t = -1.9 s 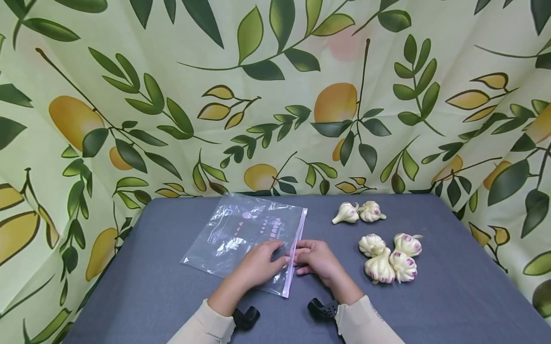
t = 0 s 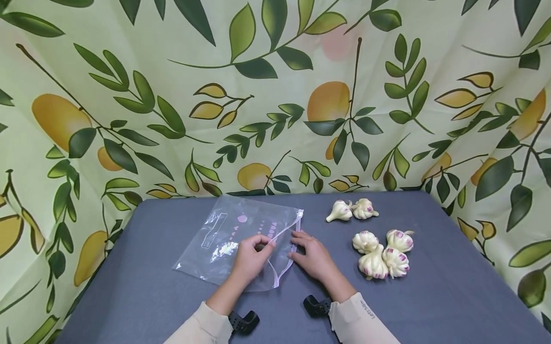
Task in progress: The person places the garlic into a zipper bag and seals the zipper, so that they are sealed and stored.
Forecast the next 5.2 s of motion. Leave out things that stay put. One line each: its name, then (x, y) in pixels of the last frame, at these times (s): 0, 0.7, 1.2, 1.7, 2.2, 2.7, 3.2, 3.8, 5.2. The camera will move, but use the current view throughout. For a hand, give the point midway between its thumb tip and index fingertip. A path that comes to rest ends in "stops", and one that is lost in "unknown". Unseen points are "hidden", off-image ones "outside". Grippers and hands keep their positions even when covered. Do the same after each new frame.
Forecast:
white garlic bulb with purple marks: (365, 242) (365, 242) (362, 241) (364, 242) (350, 240) (330, 243) (329, 239) (323, 239) (314, 231)
right hand: (292, 248) (325, 224) (364, 231) (366, 240) (351, 240) (333, 244) (325, 241) (324, 244) (314, 230)

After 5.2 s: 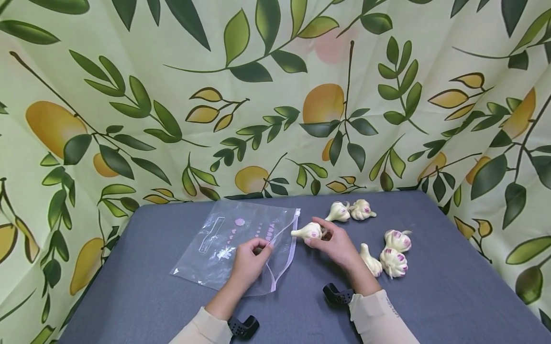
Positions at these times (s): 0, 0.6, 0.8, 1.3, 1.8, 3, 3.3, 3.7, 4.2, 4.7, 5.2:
white garlic bulb with purple marks: (312, 232) (290, 247) (286, 249) (283, 254) (280, 253) (258, 240) (258, 235) stops
right hand: (312, 231) (289, 249) (285, 251) (282, 253) (286, 251) (277, 259) (277, 263) (284, 255) (337, 230) (371, 251) (359, 256)

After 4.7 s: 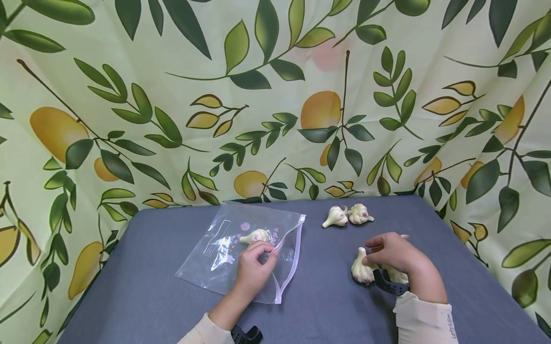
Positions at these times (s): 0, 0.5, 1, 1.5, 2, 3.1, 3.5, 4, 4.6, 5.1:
white garlic bulb with purple marks: (362, 269) (358, 265) (345, 257) (337, 249) (331, 247) (294, 259) (284, 257) (283, 248) (272, 243) (260, 240)
right hand: (368, 254) (357, 259) (343, 252) (337, 253) (333, 247) (295, 261) (284, 257) (286, 247) (281, 249) (275, 250)

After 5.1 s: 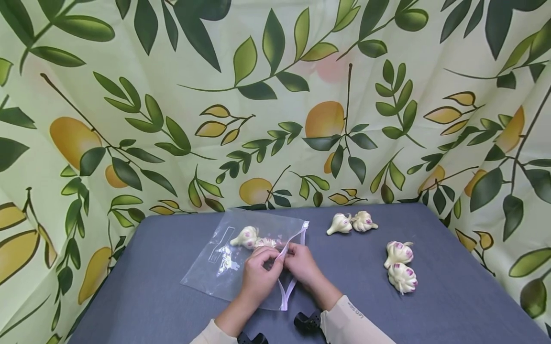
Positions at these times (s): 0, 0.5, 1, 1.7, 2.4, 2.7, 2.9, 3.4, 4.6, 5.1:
white garlic bulb with purple marks: (266, 246) (243, 254) stops
white garlic bulb with purple marks: (402, 277) (402, 277) (402, 277) (402, 277) (399, 279) (398, 280) (396, 282) (392, 280) (381, 269) (355, 251)
right hand: (280, 256) (280, 258) (342, 253) (418, 275) (408, 282) (405, 281) (401, 284) (397, 280) (381, 270) (353, 251)

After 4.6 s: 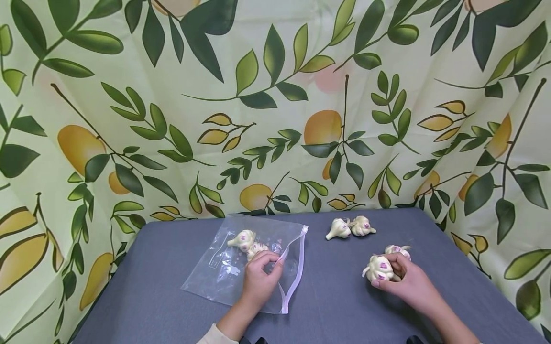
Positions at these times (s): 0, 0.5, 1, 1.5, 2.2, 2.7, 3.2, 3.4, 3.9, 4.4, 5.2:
white garlic bulb with purple marks: (380, 270) (354, 252) (310, 258) (286, 262) hidden hidden (239, 271) stops
right hand: (380, 272) (352, 254) (308, 261) (282, 268) (270, 261) unknown

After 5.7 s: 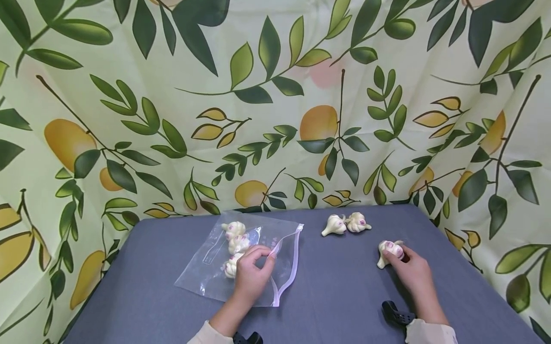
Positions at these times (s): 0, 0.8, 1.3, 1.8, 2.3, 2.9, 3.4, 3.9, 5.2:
white garlic bulb with purple marks: (391, 252) (391, 254) (391, 254) (383, 252) (346, 249) (292, 256) (284, 248) (268, 248) (235, 265)
right hand: (398, 251) (397, 248) (396, 249) (387, 251) (348, 247) (291, 260) (280, 250) (277, 253) (279, 258)

